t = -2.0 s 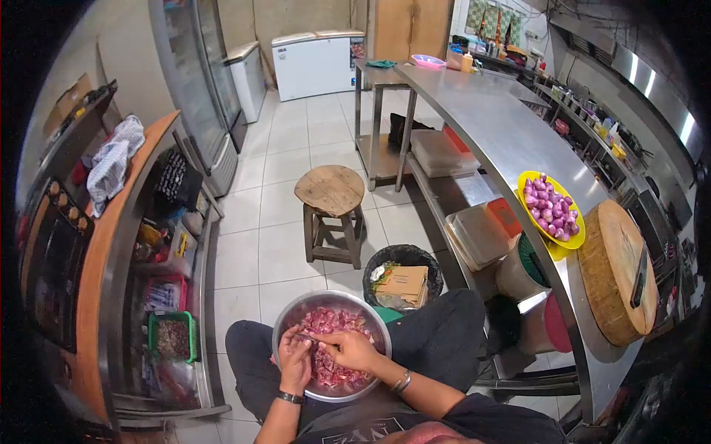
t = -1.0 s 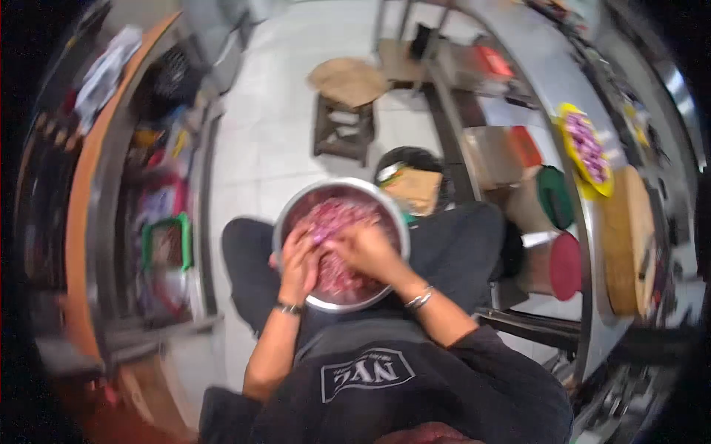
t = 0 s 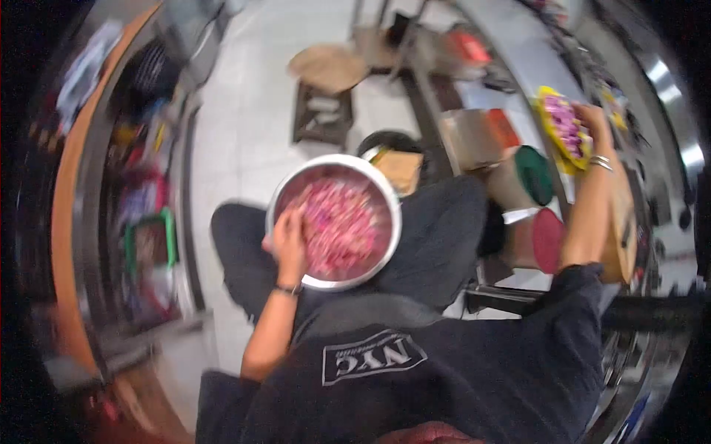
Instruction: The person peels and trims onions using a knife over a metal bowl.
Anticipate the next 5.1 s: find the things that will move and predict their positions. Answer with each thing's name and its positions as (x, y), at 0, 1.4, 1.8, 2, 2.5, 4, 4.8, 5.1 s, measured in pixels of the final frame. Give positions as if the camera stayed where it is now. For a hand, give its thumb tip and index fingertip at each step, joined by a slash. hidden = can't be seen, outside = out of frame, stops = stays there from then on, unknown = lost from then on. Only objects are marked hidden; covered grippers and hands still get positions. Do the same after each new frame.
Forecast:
small paring knife: hidden (328, 182) (319, 207) (329, 184) hidden (324, 199) (336, 191) (339, 189)
left hand: (293, 212)/(302, 211) (303, 231)/(296, 210) (301, 239)/(303, 228) (306, 243)/(304, 236) (312, 249)/(307, 240) (325, 225)/(318, 217) (318, 218)/(317, 212) (317, 223)/(316, 217)
right hand: (572, 104)/(576, 110) (336, 203)/(333, 185) (335, 222)/(329, 204) (349, 206)/(339, 194) (333, 224)/(321, 215) (327, 219)/(326, 212) (323, 214)/(323, 205) (324, 209)/(324, 200)

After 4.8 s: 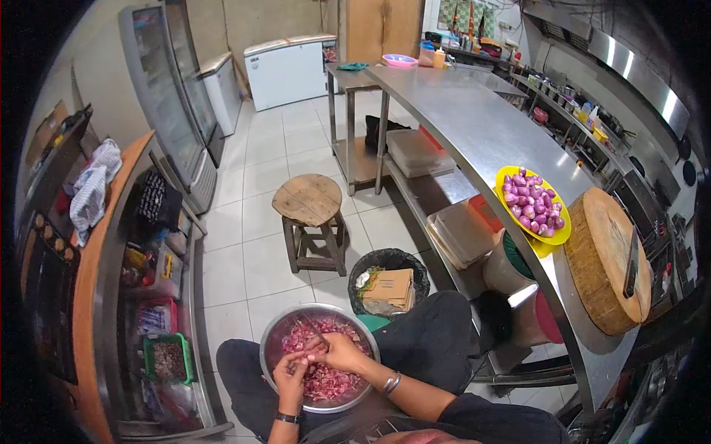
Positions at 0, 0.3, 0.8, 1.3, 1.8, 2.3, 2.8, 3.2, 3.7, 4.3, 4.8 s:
small paring knife: (318, 334) (320, 332) (308, 337) (294, 344) (293, 357) (292, 357) (302, 349) (296, 351) (301, 340) (295, 355) (301, 351)
left hand: (304, 359)/(303, 354) (306, 361)/(305, 356) (302, 361)/(301, 353) (297, 361)/(292, 350) (286, 359)/(286, 349) (291, 361)/(292, 356) (294, 359)/(285, 346) (294, 360)/(290, 350) (290, 360)/(289, 348) stops
right hand: (308, 355)/(308, 347) (308, 351)/(309, 343) (306, 359)/(305, 351) (305, 351)/(300, 337) (301, 361)/(294, 351) (303, 359)/(297, 353) (303, 355)/(298, 350) (303, 356)/(298, 350) (309, 345)/(308, 342) (303, 359)/(296, 350) (305, 353)/(299, 349)

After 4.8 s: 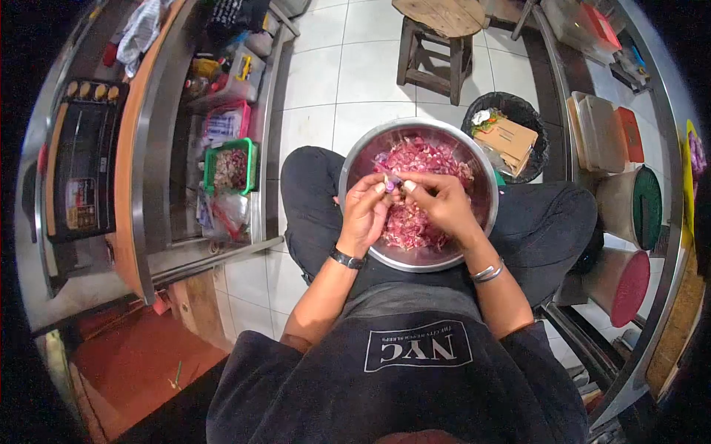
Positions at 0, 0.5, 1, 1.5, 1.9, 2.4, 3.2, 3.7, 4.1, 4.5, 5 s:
small paring knife: (401, 182) (402, 178) (397, 174) (399, 174) (402, 170) (414, 155) (414, 156) (393, 186) (389, 186) (405, 163) hidden
small purple shallot: (390, 184) (393, 180) (391, 186) (391, 185) (395, 181) (400, 174) (390, 182) (386, 190) (387, 192) (393, 190) (417, 188)
left hand: (379, 186)/(384, 176) (380, 187)/(383, 175) (380, 190)/(382, 177) (378, 192)/(381, 181) (385, 189)/(382, 173) (382, 188)/(378, 168) (383, 184)/(379, 162) (380, 188)/(379, 175) (382, 192)/(380, 179) (388, 192)/(388, 185) (381, 189)/(392, 196)
right hand: (406, 186)/(398, 177) (409, 184)/(402, 174) (410, 184)/(403, 176) (411, 185)/(406, 177) (414, 182)/(410, 175) (423, 173)/(422, 162) (423, 174)/(426, 163) (403, 196)/(399, 175) (401, 195)/(395, 179) (413, 177)/(414, 164) (417, 194)/(424, 185)

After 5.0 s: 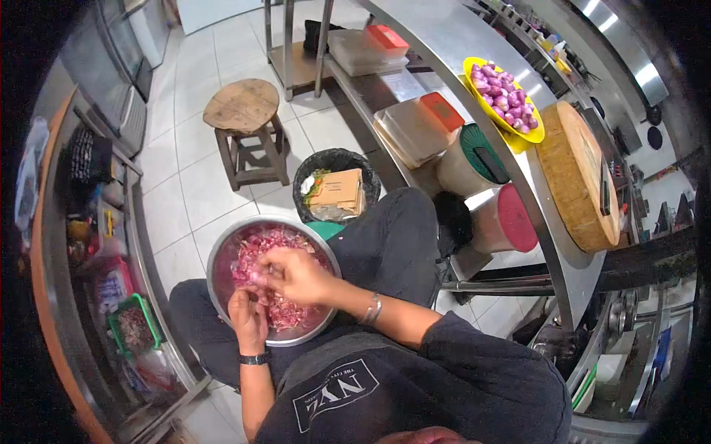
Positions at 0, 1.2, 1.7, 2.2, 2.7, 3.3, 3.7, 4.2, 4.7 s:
small paring knife: hidden (257, 277) (259, 280) (258, 268) (258, 252) (268, 248) (257, 271) (252, 266) (246, 261)
left hand: (241, 290)/(252, 290) (264, 305)/(260, 300) (270, 301)/(260, 288) (261, 298)/(248, 278) (257, 291)/(252, 280) (258, 285)/(250, 276) (250, 284)/(243, 277) (257, 285)/(245, 269) (246, 282)/(240, 272)
right hand: (260, 279)/(263, 270) (278, 287)/(264, 274) (275, 289)/(260, 281) (274, 288)/(261, 271) (269, 278)/(261, 263) (270, 278)/(266, 267) (254, 282)/(246, 262) (265, 282)/(259, 270) (258, 277)/(256, 259)

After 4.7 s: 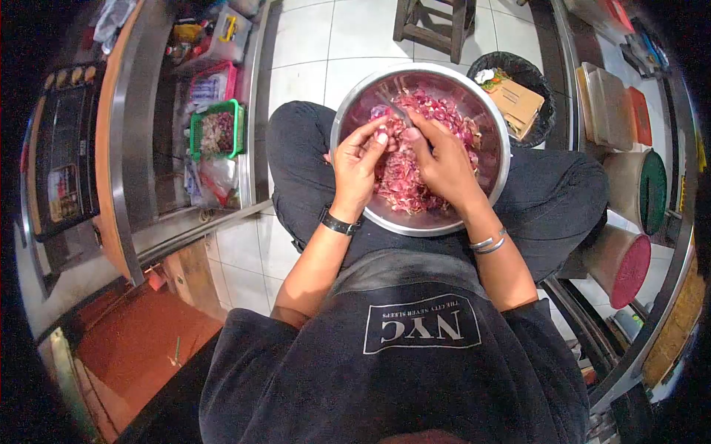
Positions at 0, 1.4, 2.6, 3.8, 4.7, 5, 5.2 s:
small paring knife: (401, 114) (411, 119) (388, 130) (391, 123) (388, 132) (387, 130) (386, 124)
right hand: (407, 140)/(415, 118) (418, 127)/(412, 118) (403, 145)/(391, 128) (408, 138)/(408, 116) (406, 144)/(397, 124) stops

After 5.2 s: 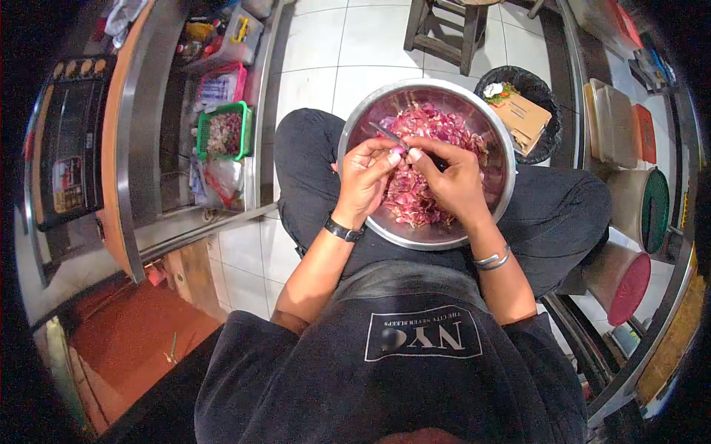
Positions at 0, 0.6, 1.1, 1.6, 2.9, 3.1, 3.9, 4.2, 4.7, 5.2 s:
small paring knife: (394, 139) (421, 135) (393, 152) (407, 146) (406, 146) (398, 150) (399, 148) (402, 146) (396, 150) (417, 148)
left hand: (394, 159)/(393, 143) (388, 156)/(383, 137) (386, 156)/(378, 130) (384, 154)/(378, 129) (388, 154)/(377, 127) (387, 155)/(376, 126) (389, 155)/(375, 125) stops

